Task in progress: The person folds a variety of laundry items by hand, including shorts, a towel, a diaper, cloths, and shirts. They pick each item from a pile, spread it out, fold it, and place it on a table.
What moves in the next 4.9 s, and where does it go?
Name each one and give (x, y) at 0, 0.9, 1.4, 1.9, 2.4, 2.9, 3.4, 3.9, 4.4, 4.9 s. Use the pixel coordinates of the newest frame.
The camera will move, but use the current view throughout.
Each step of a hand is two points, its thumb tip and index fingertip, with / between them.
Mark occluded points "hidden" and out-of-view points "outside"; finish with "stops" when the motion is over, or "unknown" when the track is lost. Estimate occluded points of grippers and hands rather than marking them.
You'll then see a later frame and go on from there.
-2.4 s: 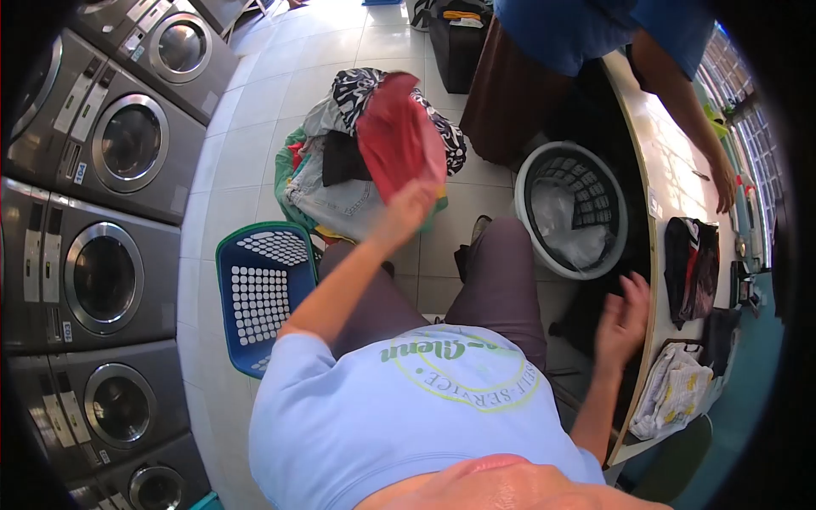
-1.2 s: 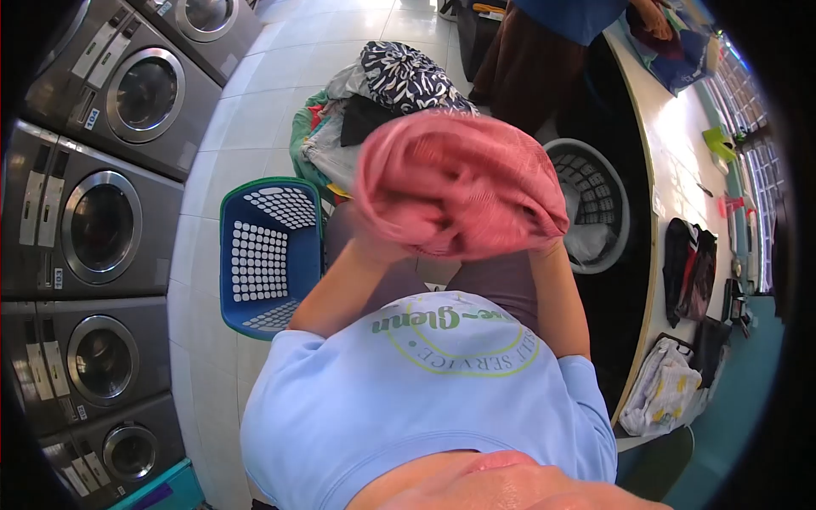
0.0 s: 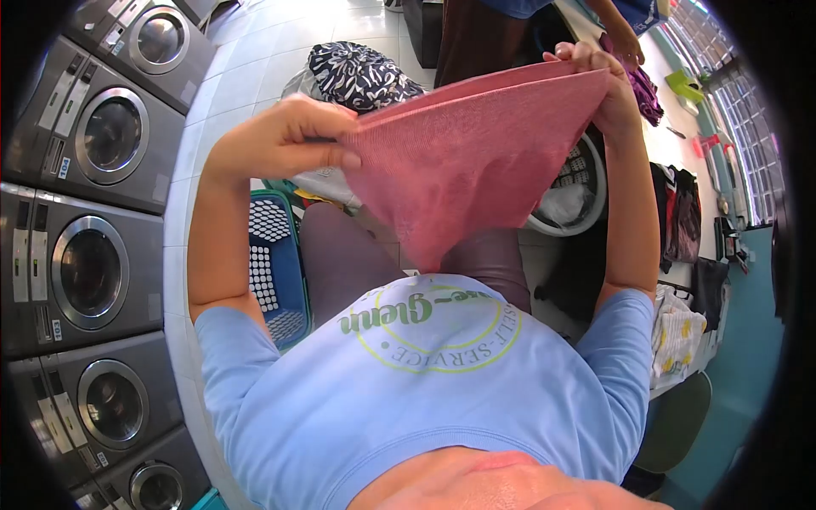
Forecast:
pink underwear: (465, 159) (451, 134) (458, 162) (495, 160) (488, 223) (502, 222) (670, 249) (731, 239) (671, 208) (672, 207)
left hand: (350, 156)/(363, 144) (358, 95)/(358, 81) (446, 134)/(449, 116) (424, 184)/(441, 177) (459, 196)/(452, 175) (450, 232)/(439, 209) (433, 250)/(428, 237) (424, 251)/(419, 238) (421, 208)/(417, 196) (353, 127)/(350, 120)
right hand: (585, 73)/(601, 89) (554, 100)/(563, 95) (484, 144)/(500, 107) (525, 148)/(510, 129) (517, 245)/(520, 249) (506, 217)/(512, 191) (692, 270)/(703, 234) (768, 238)/(767, 220) (679, 184)/(686, 172) (681, 180)/(690, 176)

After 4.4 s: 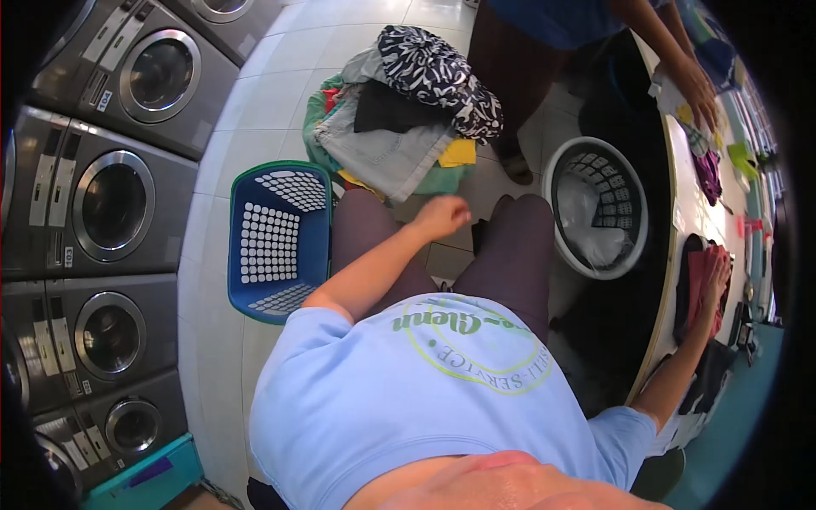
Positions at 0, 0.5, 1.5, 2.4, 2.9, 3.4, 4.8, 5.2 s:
black underwear: (393, 110) (388, 110) (445, 214) (475, 214) (443, 230) (483, 203) (469, 233) (477, 195)
left hand: (465, 220)/(463, 207) (414, 121)/(412, 112) (395, 181)/(421, 184) (454, 223)/(455, 206) (444, 208)/(454, 195) (460, 249)/(463, 247) (456, 224)/(446, 209) (441, 195)/(432, 179)
right hand: (716, 261)/(726, 251) (720, 261)/(729, 258) (485, 207)/(479, 195) (483, 214)/(473, 198) (462, 238)/(461, 227) (548, 186)/(513, 174) (514, 228)/(517, 220) (549, 202)/(556, 193)

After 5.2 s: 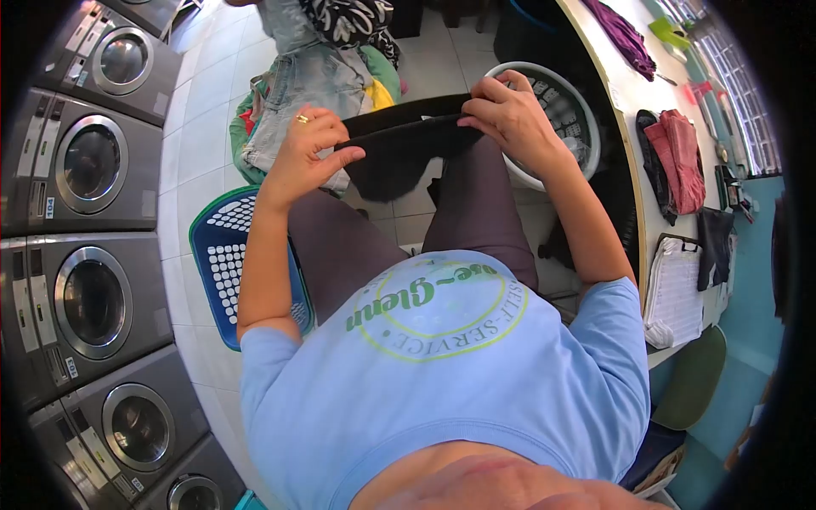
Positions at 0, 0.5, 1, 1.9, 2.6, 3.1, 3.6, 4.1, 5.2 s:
black underwear: (400, 148) (401, 155) (398, 150) outside (631, 44) (626, 9) (643, 84) (643, 77) (652, 82)
light blue denim shorts: (310, 102) (310, 102) (310, 102) (310, 102) (310, 102) (310, 102) (310, 102) (310, 102) (340, 202)
purple garment: (622, 36) (622, 36) (622, 36) (622, 36) (622, 36) (632, 63) (610, 85) (611, 73) (611, 74)
left hand: (359, 158)/(345, 148) (343, 141)/(344, 134) (418, 175)/(410, 158) (329, 200)/(320, 191) (325, 195)/(320, 187) (326, 196)/(320, 188) (325, 197)/(319, 190) (295, 178)/(284, 178) (375, 184)/(344, 166)
right hand: (466, 123)/(472, 113) (470, 136)/(470, 130) (426, 152)/(432, 143) (646, 20)/(651, 23) (642, 64)/(655, 71) outside (666, 55)/(680, 55) (616, 64)/(633, 64) (391, 147)/(363, 106)

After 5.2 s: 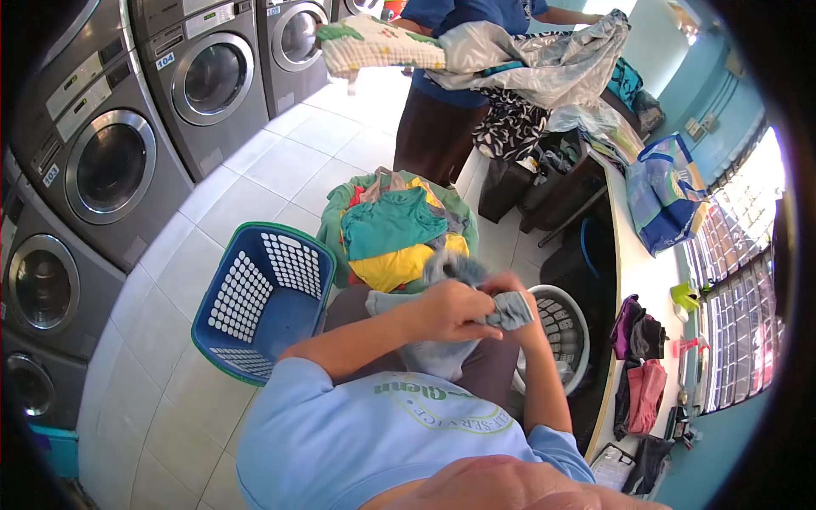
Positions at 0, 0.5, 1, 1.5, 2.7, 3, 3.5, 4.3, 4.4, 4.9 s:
light blue denim shorts: (440, 325) (427, 336) (408, 306) (448, 327) (476, 310) (467, 328) (468, 324) (473, 322) (493, 314) (496, 362)
left hand: (493, 332)/(481, 310) (464, 326)/(466, 302) (394, 254)/(383, 237) (406, 247)/(399, 230) (493, 307)/(508, 262) (489, 318)/(512, 277) (496, 311)/(499, 278) (475, 307)/(475, 236) (479, 311)/(478, 232) (447, 391)/(467, 380)
right hand: (489, 313)/(495, 277) (464, 330)/(486, 311) (501, 339)/(510, 328) (561, 339)/(553, 327) (515, 288)/(512, 282) (528, 291)/(527, 285) (508, 322)/(523, 297) (516, 329)/(532, 286) (531, 318)/(565, 275) (501, 402)/(509, 391)

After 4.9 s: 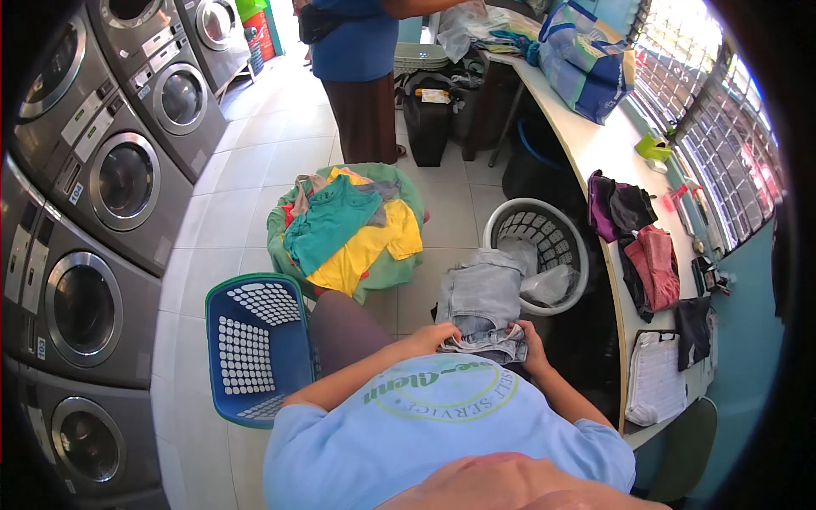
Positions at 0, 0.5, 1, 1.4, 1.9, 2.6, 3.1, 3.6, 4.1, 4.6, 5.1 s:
light blue denim shorts: (482, 303) (476, 302) (496, 308) (516, 323) (505, 292) (652, 379) (643, 369) (644, 359) stops
teal patterned underwear: (330, 222) (330, 222) (330, 222) (330, 222) (330, 222) (330, 222) (330, 222) (342, 217) (412, 292) (417, 291) (421, 295)
left hand: (446, 354)/(460, 335) (438, 344)/(448, 323) (428, 286)/(427, 263) (437, 284)/(431, 263) (395, 262)/(398, 248) (408, 314)/(402, 302) (350, 256)/(345, 247) (342, 250)/(340, 244) (405, 280)/(401, 263) (387, 260)/(392, 261) (409, 304)/(410, 295)
right hand: (508, 338)/(511, 324) (500, 344)/(507, 323) (524, 323)/(530, 299) (535, 356)/(526, 304) (568, 300)/(563, 278) (676, 389)/(672, 391) (680, 345)/(705, 330) (507, 315)/(497, 287) (413, 275)/(411, 278) (438, 259)/(426, 265) (459, 258)/(419, 271)

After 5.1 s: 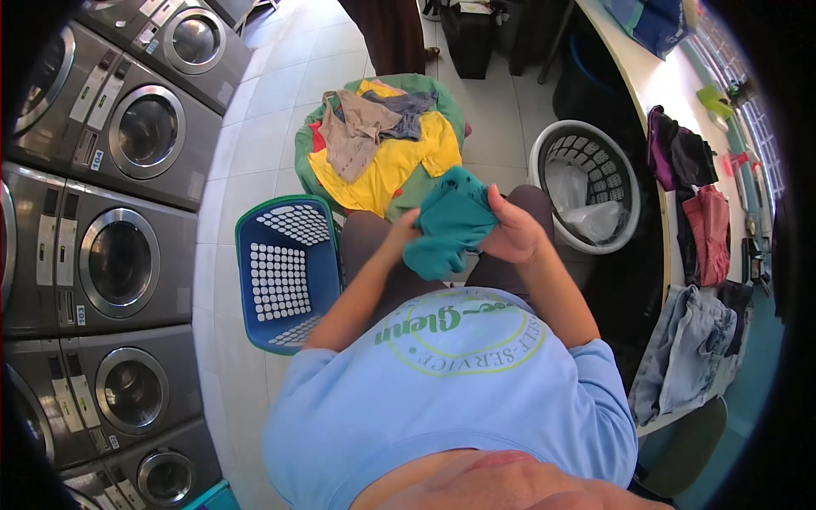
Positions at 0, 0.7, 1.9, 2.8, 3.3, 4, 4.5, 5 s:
teal patterned underwear: (450, 222) (505, 224) (481, 149) (479, 179) (492, 168) (537, 166) (538, 236) (517, 223)
left hand: (440, 228)/(443, 218) (448, 259)/(461, 256) (379, 144)/(391, 133) (392, 153)/(388, 148) (407, 157)/(401, 156) (424, 173)/(429, 148) (487, 217)/(491, 205) (369, 166)/(364, 159)
right hand: (495, 183)/(447, 195) (549, 168)/(523, 179) (583, 143)/(576, 137) (570, 136)/(575, 129) (603, 98)/(585, 96) (644, 191)/(639, 177) (612, 243)/(608, 232) (503, 231)/(509, 207)

